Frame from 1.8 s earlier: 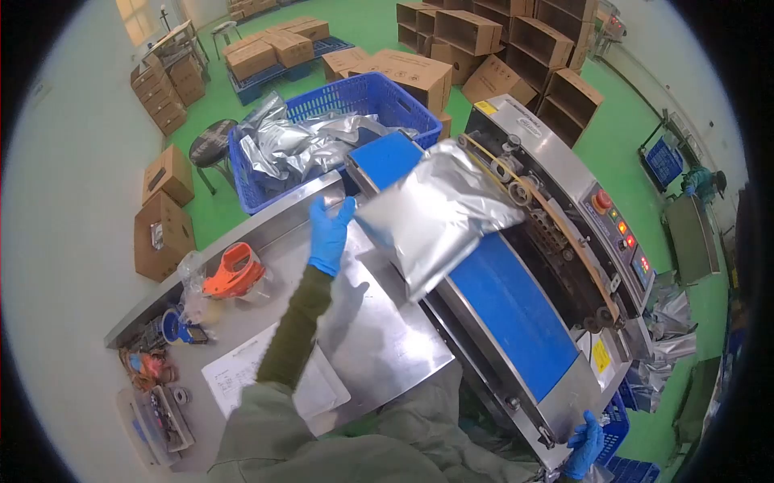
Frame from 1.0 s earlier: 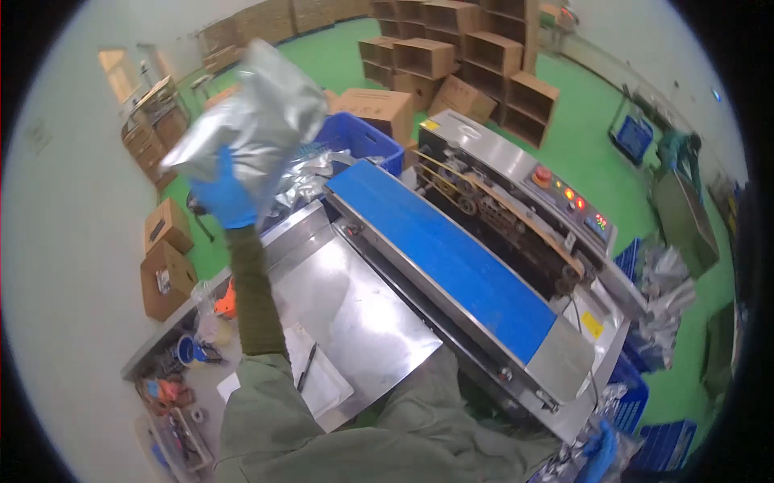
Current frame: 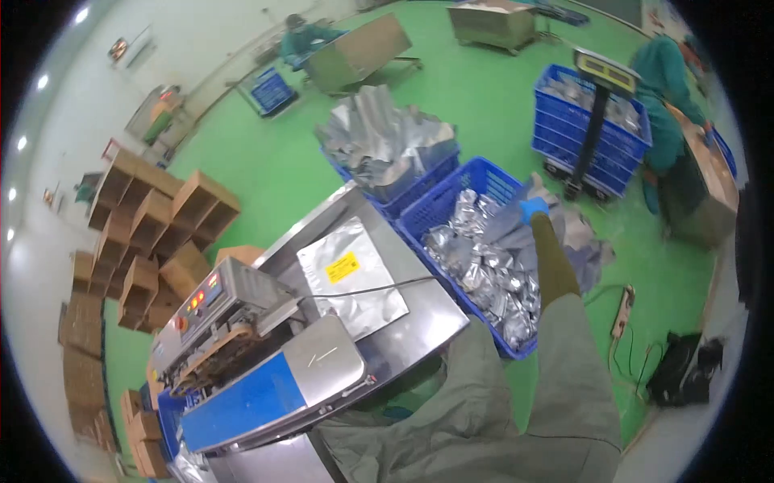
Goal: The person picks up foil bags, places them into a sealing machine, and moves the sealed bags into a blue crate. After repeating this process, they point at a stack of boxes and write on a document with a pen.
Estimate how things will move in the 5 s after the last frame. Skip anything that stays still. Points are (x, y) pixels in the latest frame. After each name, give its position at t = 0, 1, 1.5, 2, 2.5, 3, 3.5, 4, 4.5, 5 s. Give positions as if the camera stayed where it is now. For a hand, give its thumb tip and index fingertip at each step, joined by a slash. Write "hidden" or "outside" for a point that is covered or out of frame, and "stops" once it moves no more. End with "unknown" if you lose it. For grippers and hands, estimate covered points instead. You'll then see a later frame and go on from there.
silver foil bag: (513, 215) (192, 441) (204, 427) (274, 405) (256, 406) (227, 426) (194, 435) (175, 462) (133, 434) hidden
left hand: (150, 478)/(154, 480) (223, 375)/(224, 363) (225, 376)/(238, 363) (269, 337)/(283, 334) (227, 372)/(237, 371) (226, 455)/(232, 441) (197, 458)/(198, 449) (182, 480)/outside (139, 464)/(133, 466) (149, 465)/(133, 457)
right hand: (513, 201)/(522, 202) (263, 353)/(258, 340) (283, 338)/(286, 324) (315, 312)/(321, 319) (276, 347)/(289, 356) (331, 388)/(332, 392) (370, 383)/(367, 385) (366, 389)/(366, 391) (364, 398)/(360, 396) (533, 235)/(548, 228)

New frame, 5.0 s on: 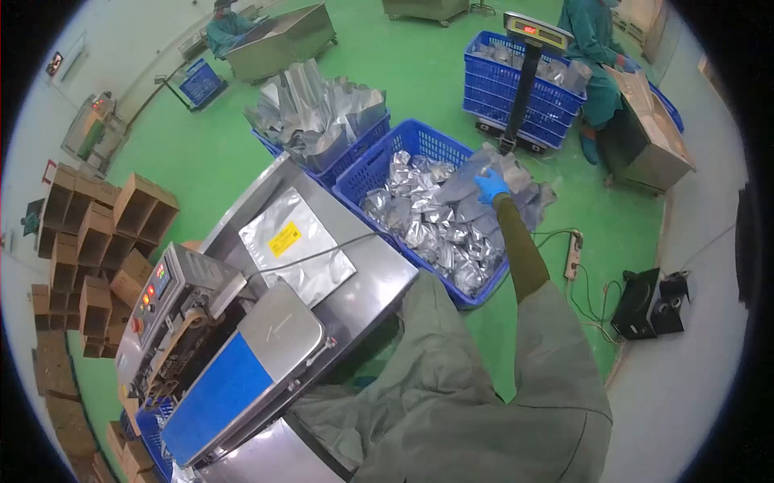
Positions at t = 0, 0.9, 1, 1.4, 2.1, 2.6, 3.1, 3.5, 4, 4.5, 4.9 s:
silver foil bag: (467, 179) (186, 322) (200, 342) (211, 331) (253, 311) (258, 344) (205, 413) (186, 432) (166, 449) outside hidden
left hand: outside/(128, 482) (162, 337)/(143, 320) (175, 354)/(170, 341) (185, 366)/(180, 357) (204, 317)/(220, 311) (202, 334)/(223, 337) (225, 455)/(228, 447) (195, 459)/(194, 448) (177, 477)/(175, 465) outside (151, 479)/(139, 469)
right hand: (474, 177)/(488, 171) (165, 254)/(169, 240) (188, 293)/(176, 278) (240, 285)/(239, 276) (251, 260)/(254, 251) (239, 303)/(255, 316) (283, 347)/(283, 354) (321, 335)/(320, 340) (343, 323)/(361, 335) (374, 311)/(376, 310) (407, 303)/(415, 287)

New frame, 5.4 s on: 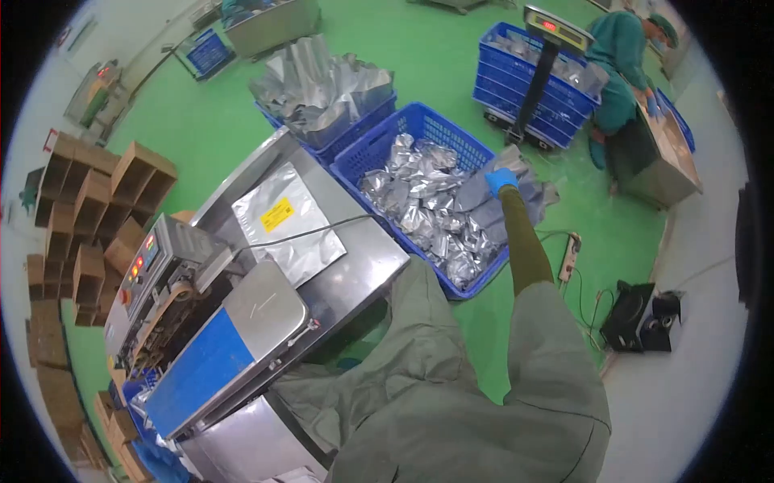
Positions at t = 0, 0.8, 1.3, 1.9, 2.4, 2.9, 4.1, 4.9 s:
silver foil bag: (484, 184) (175, 327) (185, 315) (201, 302) (258, 312) (212, 362) (143, 441) (120, 445)
left hand: (150, 451)/(141, 433) (163, 316)/(162, 297) (164, 328)/(158, 326) (164, 305)/(180, 304) (221, 301)/(224, 297) (160, 364)/(169, 358) (156, 452)/(159, 447) (117, 453)/(112, 448)
right hand: (483, 171)/(490, 174) (171, 261)/(170, 250) (227, 264)/(218, 247) (216, 238)/(220, 235) (243, 258)/(249, 262) (219, 304)/(229, 310) (316, 317)/(315, 318) (349, 312)/(348, 305)

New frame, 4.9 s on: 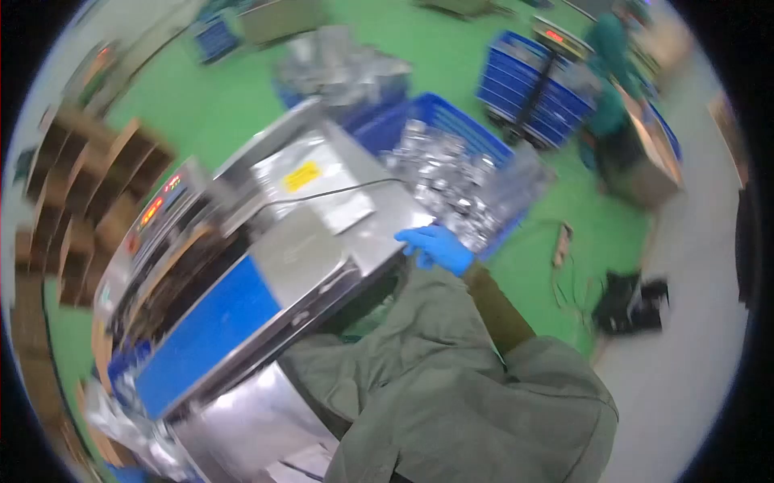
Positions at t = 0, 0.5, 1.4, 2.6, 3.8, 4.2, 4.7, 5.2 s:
silver foil bag: hidden (509, 179) (279, 186) (308, 240) (180, 356) (156, 374) (137, 446) (141, 447)
left hand: (107, 431)/(101, 425) (130, 428)/(125, 413) (216, 243)/(208, 231) (230, 250)/(249, 248) (170, 412)/(170, 398) (150, 425)/(149, 414) (139, 475)/outside unknown
right hand: (414, 238)/(407, 238) (523, 166)/(529, 171) (291, 133)/(271, 121) (300, 189)/(301, 195) (360, 250)/(351, 262) (400, 229)/(388, 240) (393, 241)/(383, 246) unknown

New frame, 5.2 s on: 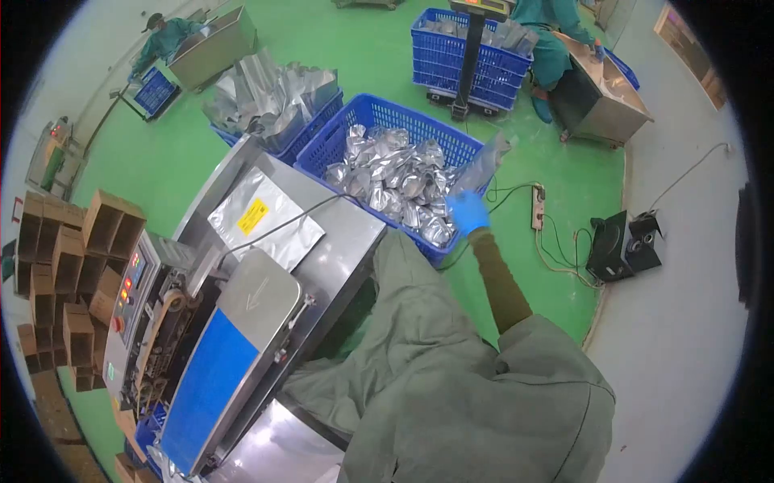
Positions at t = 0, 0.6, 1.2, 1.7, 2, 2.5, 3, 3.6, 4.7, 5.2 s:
silver foil bag: (481, 167) (399, 134) (200, 269) (201, 275) (208, 274) (257, 300) (213, 367) (178, 456) hidden hidden

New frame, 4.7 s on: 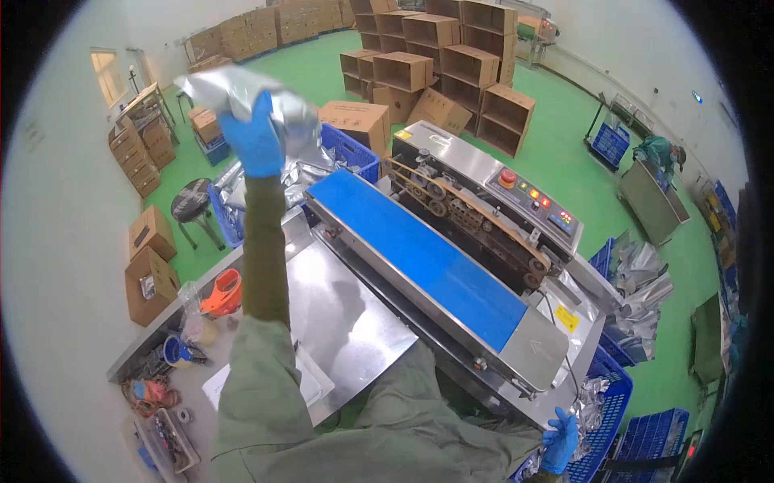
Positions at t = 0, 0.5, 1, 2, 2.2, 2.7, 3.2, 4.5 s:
silver foil bag with white label: hidden hidden (558, 479) (558, 479) (555, 479) (605, 431) (681, 399) (603, 351)
left hand: (267, 98)/(243, 92) (440, 217)/(453, 204) (524, 352)/(530, 346) (529, 367)/(525, 372) (524, 368)/(519, 370) (531, 368)/(520, 372) (620, 367)/(627, 353) (569, 287)/(564, 303)
right hand: (576, 418)/(561, 413) (575, 425)/(562, 423) (555, 460)/(544, 464) (572, 452)/(569, 455) (568, 454)/(564, 456) (593, 448)/(592, 450) (710, 380)/(705, 380) (625, 341)/(615, 336)

